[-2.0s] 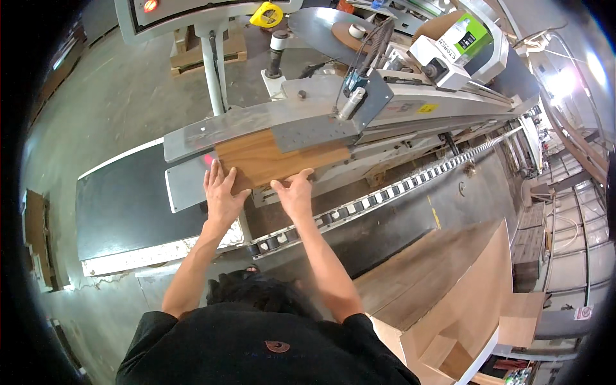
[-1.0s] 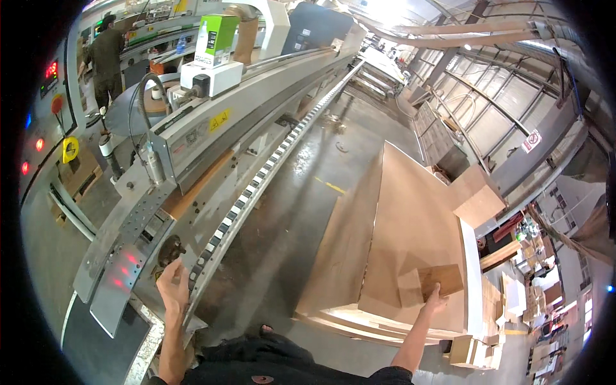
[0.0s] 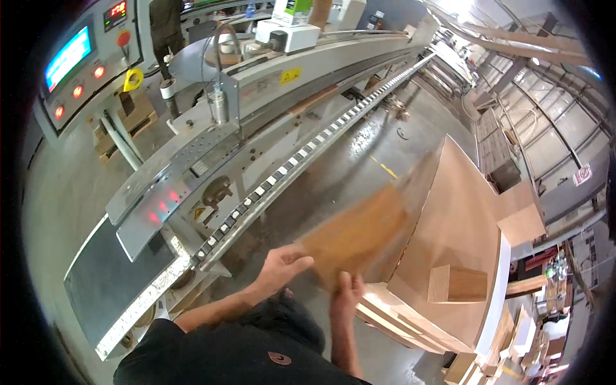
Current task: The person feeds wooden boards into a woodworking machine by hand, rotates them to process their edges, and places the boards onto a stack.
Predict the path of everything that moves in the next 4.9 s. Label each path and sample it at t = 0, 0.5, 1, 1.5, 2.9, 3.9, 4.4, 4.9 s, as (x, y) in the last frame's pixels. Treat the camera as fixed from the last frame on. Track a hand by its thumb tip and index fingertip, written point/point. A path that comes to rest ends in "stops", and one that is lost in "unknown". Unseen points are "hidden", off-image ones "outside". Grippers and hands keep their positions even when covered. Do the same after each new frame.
brown wooden board: (354, 236) (184, 239) (148, 234) (148, 211) (141, 212) (152, 190) (185, 162) (236, 141)
left hand: (310, 260)/(313, 248) (159, 265)/(163, 255) (127, 245)/(134, 245) (133, 225)/(127, 238) (147, 258)/(131, 244) (156, 245)/(141, 231) (188, 214)/(173, 200) (212, 177)/(201, 166)
right hand: (344, 274)/(345, 269) (221, 256)/(237, 224) (172, 252)/(192, 226) (163, 238)/(187, 209) (162, 239)/(188, 211) (174, 225)/(201, 197) (207, 195)/(233, 170) (247, 192)/(259, 173)

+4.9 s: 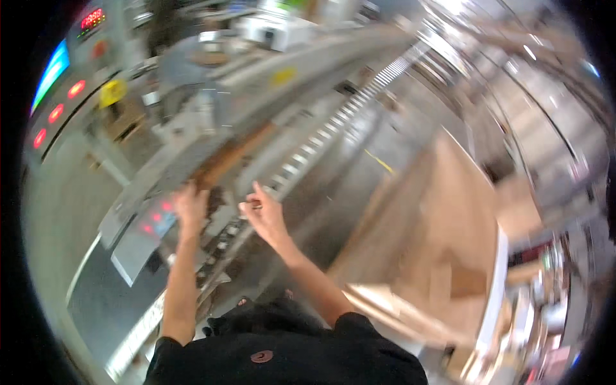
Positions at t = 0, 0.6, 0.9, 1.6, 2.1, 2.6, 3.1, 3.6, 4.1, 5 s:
brown wooden board: (229, 157) (299, 125) (299, 125) (299, 125) hidden hidden hidden hidden hidden hidden
brown wooden board: (468, 283) (464, 277) (470, 284) (290, 235) (167, 271) (146, 240) (142, 236) (143, 236) (145, 234) (148, 230)
left hand: (205, 190)/(193, 179) (253, 262)/(255, 254) (279, 267)/(280, 261) (246, 267)/(240, 248) (136, 293)/(133, 280) (122, 264)/(116, 259) (143, 283)/(124, 271) (142, 281)/(127, 271) (144, 279)/(128, 268) (149, 276)/(133, 264)
right hand: (244, 206)/(255, 184) (457, 289)/(452, 290) (459, 303)/(456, 304) (288, 288)/(291, 272) (189, 286)/(192, 274) (165, 261)/(181, 232) (156, 266)/(175, 232) (157, 263)/(176, 231) (159, 261)/(178, 229) (164, 257)/(185, 225)

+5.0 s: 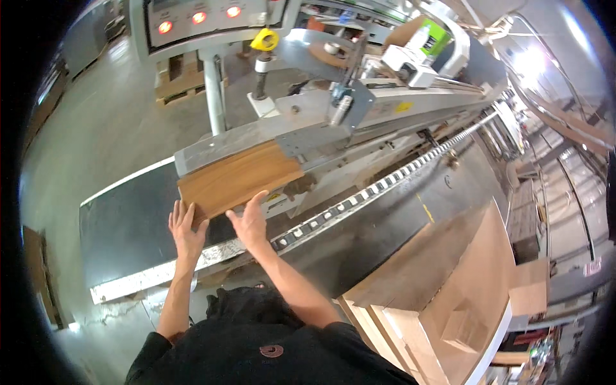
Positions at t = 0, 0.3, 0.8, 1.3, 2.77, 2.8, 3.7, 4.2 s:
brown wooden board: (239, 179) (248, 174) (283, 162) (333, 155) (418, 134) (418, 134) hidden hidden
brown wooden board: (471, 333) (471, 333) (471, 333) (471, 333) (445, 289) (440, 285) (244, 211) (229, 185)
left hand: (203, 223)/(192, 204) (215, 218)/(203, 200) (253, 199)/(241, 182) (294, 177)/(287, 161) (384, 266)/(383, 257) (388, 267)/(386, 259) (189, 224)/(196, 220) (177, 199)/(175, 196)
right hand: (230, 212)/(268, 191) (241, 208)/(277, 186) (277, 189)/(305, 171) (322, 180)/(342, 164) (422, 305)/(419, 301) (418, 298)/(415, 293) (254, 240)/(277, 216) (236, 209)/(268, 188)

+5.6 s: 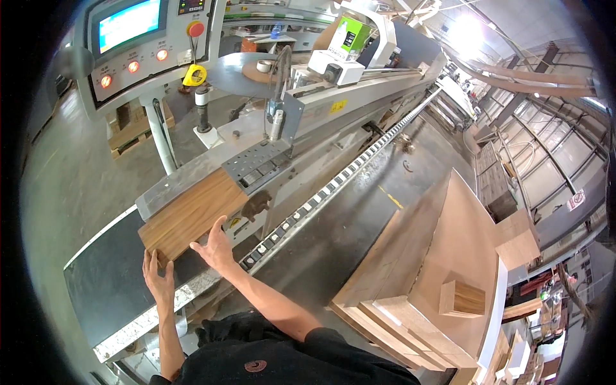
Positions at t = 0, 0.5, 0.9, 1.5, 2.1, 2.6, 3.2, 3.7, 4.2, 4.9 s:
brown wooden board: (193, 214) (192, 213) (205, 207) (240, 181) (292, 167) (323, 148) hidden hidden hidden hidden
brown wooden board: (469, 298) (469, 298) (469, 298) (469, 298) (469, 298) (469, 298) (465, 307) (390, 247) (256, 241) (192, 221)
left hand: (168, 264)/(154, 251) (169, 265)/(154, 251) (183, 255)/(169, 240) (219, 222)/(206, 208) (267, 194)/(257, 186) (279, 238)/(279, 232) (326, 266)/(328, 261) (359, 268)/(357, 261) (203, 266)/(202, 257) (151, 241)/(150, 248)
right hand: (195, 243)/(228, 215) (194, 244)/(226, 216) (210, 235)/(241, 207) (243, 203)/(271, 182) (305, 183)/(317, 169) (438, 266)/(444, 265) (454, 317)/(451, 320) (375, 284)/(374, 278) (287, 257)/(297, 233) (200, 251)/(221, 222)

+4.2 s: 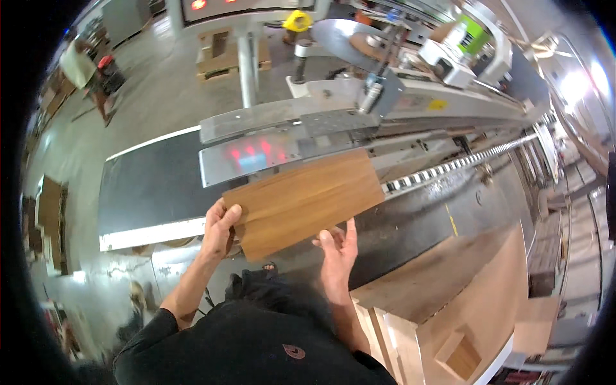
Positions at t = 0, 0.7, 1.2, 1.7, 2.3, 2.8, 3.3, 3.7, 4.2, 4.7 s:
brown wooden board: (303, 203) (248, 159) (250, 156) (249, 154) (249, 155) (258, 152) (285, 147) (316, 143) (361, 144) (410, 146)
left hand: (239, 205)/(243, 197) (201, 164)/(198, 169) (212, 195)/(200, 173) (208, 191)/(198, 172) (208, 191)/(199, 172) (216, 191)/(206, 171) (249, 183)/(239, 162) (283, 174)/(275, 156) (332, 159)/(328, 144) (363, 191)/(370, 180)
right hand: (326, 232)/(348, 213) (245, 190)/(278, 171) (237, 185)/(280, 171) (234, 185)/(277, 171) unknown

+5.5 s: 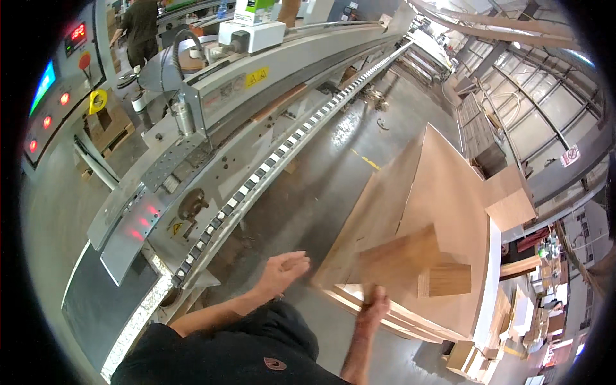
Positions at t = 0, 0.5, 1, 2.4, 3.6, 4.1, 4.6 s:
brown wooden board: (401, 260) (207, 248) (140, 253) (133, 233) (139, 228) (156, 207) (190, 179)
left hand: (304, 266)/(305, 254) (156, 275)/(159, 267) (109, 277)/(119, 279) (127, 284)/(112, 275) (133, 281)/(115, 269) (147, 258)/(130, 245) (174, 216)/(160, 204)
right hand: (379, 287)/(381, 285) (242, 258)/(248, 233) (155, 268)/(160, 246) (144, 258)/(163, 226) (148, 255)/(169, 220) (168, 227)/(188, 194) (196, 190)/(218, 162)

